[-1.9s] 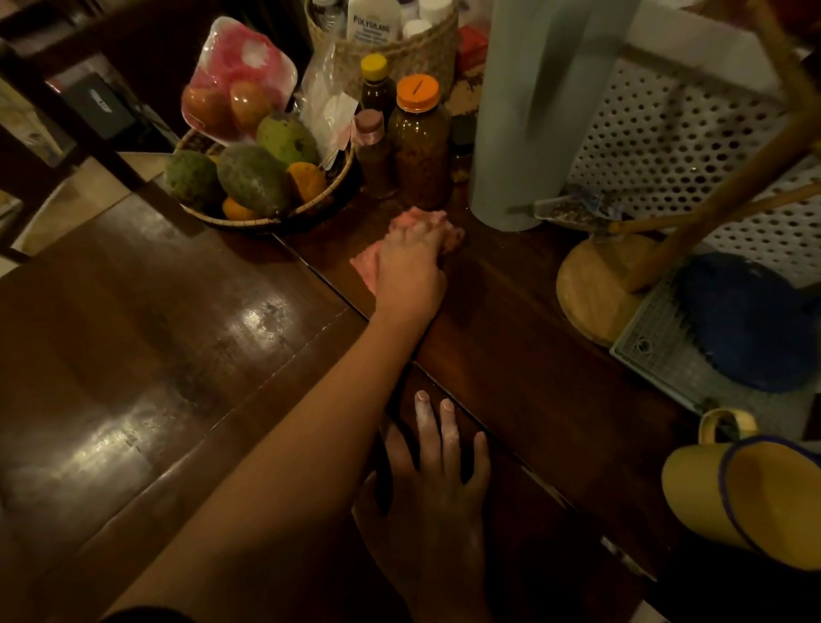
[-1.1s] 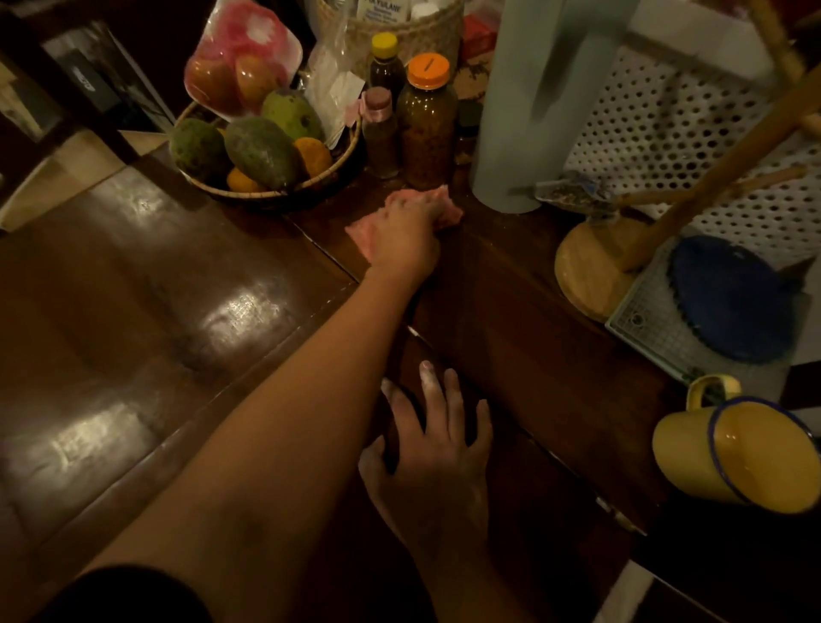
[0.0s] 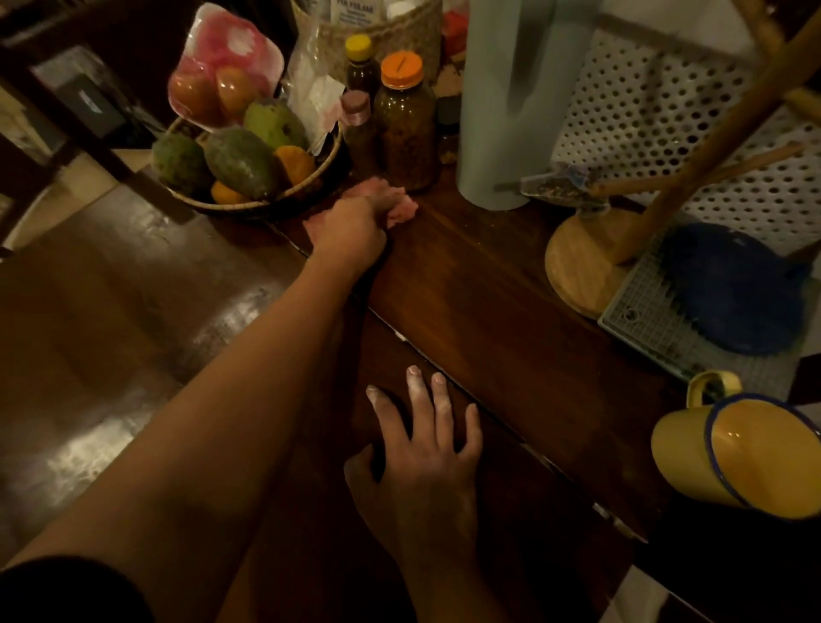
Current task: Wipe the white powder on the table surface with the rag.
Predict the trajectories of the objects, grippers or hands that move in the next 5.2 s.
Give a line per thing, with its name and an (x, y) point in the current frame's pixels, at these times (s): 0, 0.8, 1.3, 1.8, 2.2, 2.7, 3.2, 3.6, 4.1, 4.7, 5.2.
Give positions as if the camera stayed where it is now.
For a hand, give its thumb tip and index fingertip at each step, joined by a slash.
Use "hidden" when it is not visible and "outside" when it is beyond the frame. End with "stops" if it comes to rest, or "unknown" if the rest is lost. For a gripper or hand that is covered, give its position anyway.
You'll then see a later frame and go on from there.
pink rag: (364, 209) (501, 247) (393, 274) (179, 473) outside outside outside outside hidden outside hidden
left hand: (368, 227)/(396, 188) (469, 298)/(510, 277) (383, 306)/(429, 280) (164, 534)/(221, 471) outside outside outside outside unknown
right hand: (366, 457)/(379, 397) (370, 454)/(381, 401) (370, 454)/(380, 394) (357, 473)/(372, 394) (312, 517)/(316, 440) outside outside outside outside outside unknown

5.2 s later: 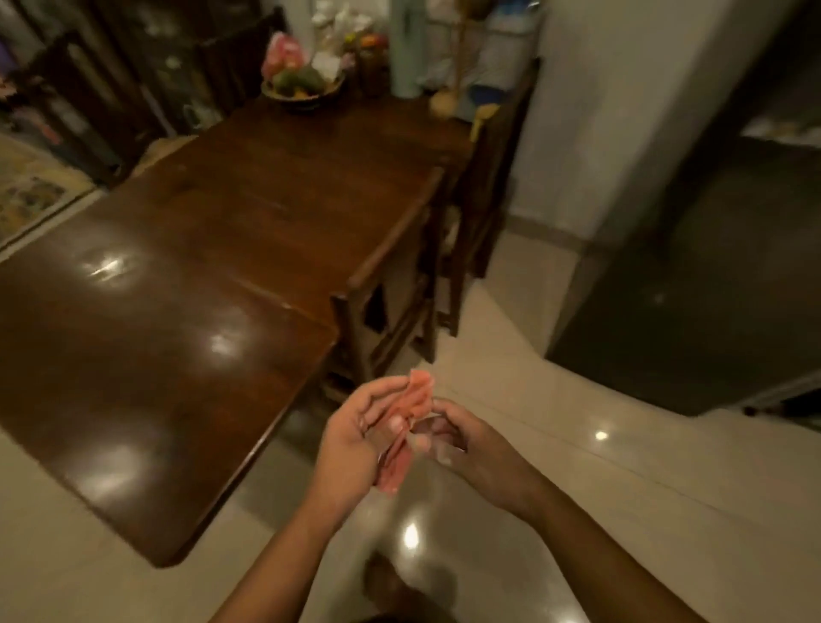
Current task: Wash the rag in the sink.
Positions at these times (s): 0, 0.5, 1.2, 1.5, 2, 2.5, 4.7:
pink rag: (404, 424) outside outside outside hidden hidden hidden
left hand: (401, 424)/(406, 384) outside outside outside unknown
right hand: (415, 442)/(413, 404) outside outside unknown

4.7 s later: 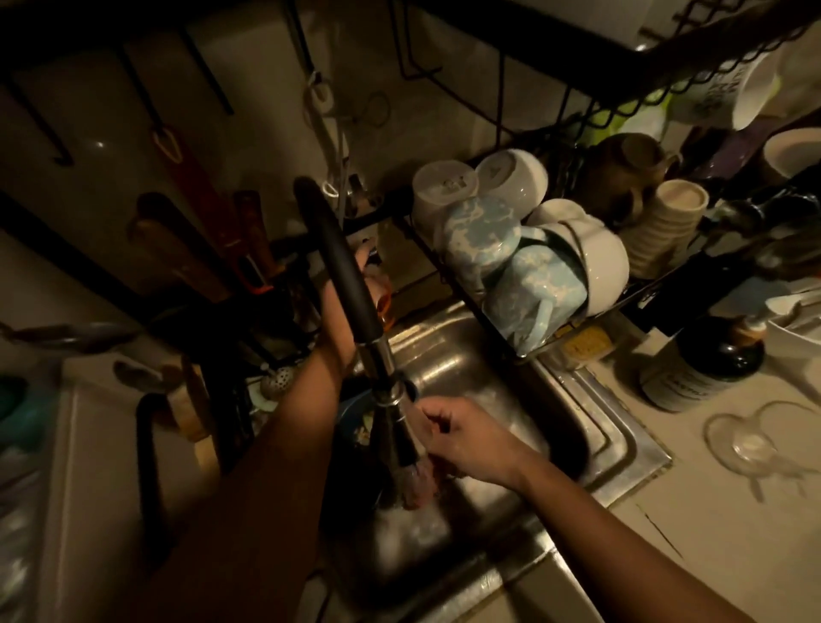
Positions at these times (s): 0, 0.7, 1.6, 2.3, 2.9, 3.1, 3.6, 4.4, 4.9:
pink rag: (418, 469) (402, 512) (427, 477) (425, 498) (433, 490) (435, 487) (424, 484) (424, 483) (436, 480)
small black tap handle: (364, 241) (371, 258) stops
left hand: (366, 283)/(378, 272) (380, 472)/(396, 480) (417, 444)/(421, 438) (390, 473)/(399, 447) (426, 498)/(416, 474) (420, 496)/(426, 479) (404, 495)/(412, 461) (411, 488)/(416, 460) (407, 483)/(412, 460)
right hand: (405, 422)/(421, 440) (385, 474)/(400, 482) (439, 445)/(430, 460) (438, 472)/(432, 498) (452, 507)/(430, 477) (451, 492)/(432, 459) (436, 470)/(437, 474) (431, 480)/(435, 487) (453, 457)/(437, 462)

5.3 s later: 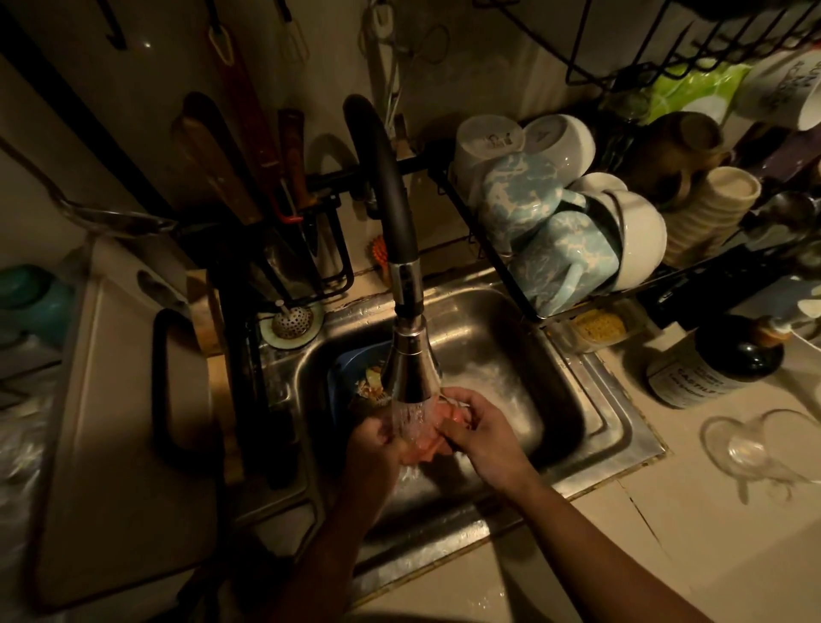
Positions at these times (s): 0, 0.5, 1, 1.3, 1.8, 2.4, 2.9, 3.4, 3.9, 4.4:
pink rag: (428, 430) (424, 439) (430, 428) (434, 438) (427, 435) (433, 450) (457, 441) (438, 436) stops
left hand: (415, 436)/(417, 425) (412, 444)/(420, 426) (432, 424)/(428, 415) (415, 442)/(415, 408) (410, 436)/(414, 418) (415, 425)/(431, 426) (440, 453)/(442, 431) (426, 432)/(429, 416) (418, 428)/(416, 417) (420, 436)/(429, 414)
right hand: (436, 420)/(435, 397) (440, 427)/(444, 434) (437, 421)/(432, 411) (450, 426)/(436, 425) (439, 429)/(440, 432) (443, 424)/(438, 429) (461, 461)/(453, 415) (451, 432)/(443, 419) (432, 432)/(431, 440) (446, 429)/(446, 430)

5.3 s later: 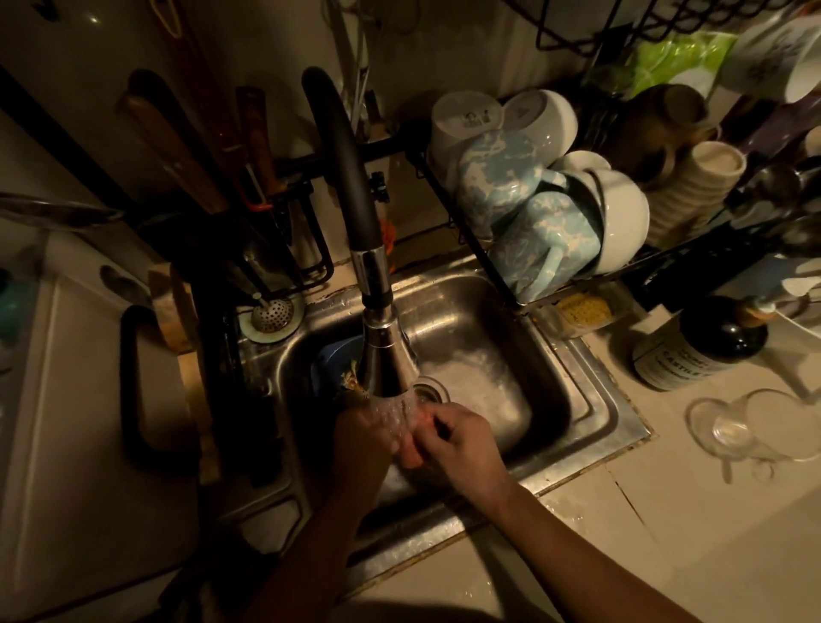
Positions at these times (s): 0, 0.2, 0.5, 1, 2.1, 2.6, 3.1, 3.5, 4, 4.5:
pink rag: (407, 434) (415, 434) (416, 425) (411, 416) (410, 415) (431, 424) (416, 430) (416, 418) (409, 411) (418, 420)
left hand: (399, 433)/(409, 428) (405, 429)/(406, 420) (411, 409)/(404, 411) (397, 420)/(389, 398) (399, 415)/(401, 401) (396, 431)/(406, 416) (397, 418)/(396, 422) (402, 414)/(404, 405) (403, 418)/(418, 412) (402, 400)/(408, 393)
right hand: (415, 419)/(411, 431) (423, 406)/(411, 406) (425, 405)/(415, 405) (429, 407)/(417, 412) (419, 414)/(416, 427) (440, 408)/(428, 401) (420, 424)/(413, 433) (421, 413)/(414, 437) (417, 410)/(411, 418) (435, 409)/(419, 401)

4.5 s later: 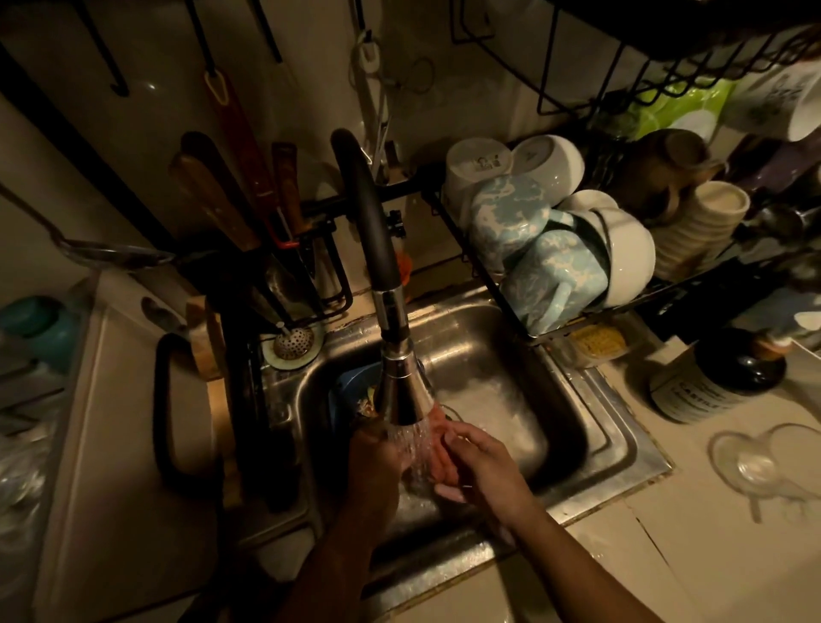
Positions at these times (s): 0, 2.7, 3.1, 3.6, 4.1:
pink rag: (432, 450) (428, 454) (441, 438) (434, 444) (456, 452)
left hand: (417, 429)/(423, 422) (392, 280)/(396, 265) (422, 440)/(418, 414) (454, 459)/(434, 423) (433, 454)/(445, 416)
right hand: (449, 438)/(433, 430) (417, 428)/(412, 425) (436, 387)/(436, 410) (440, 394)/(432, 419) (454, 445)/(433, 452)

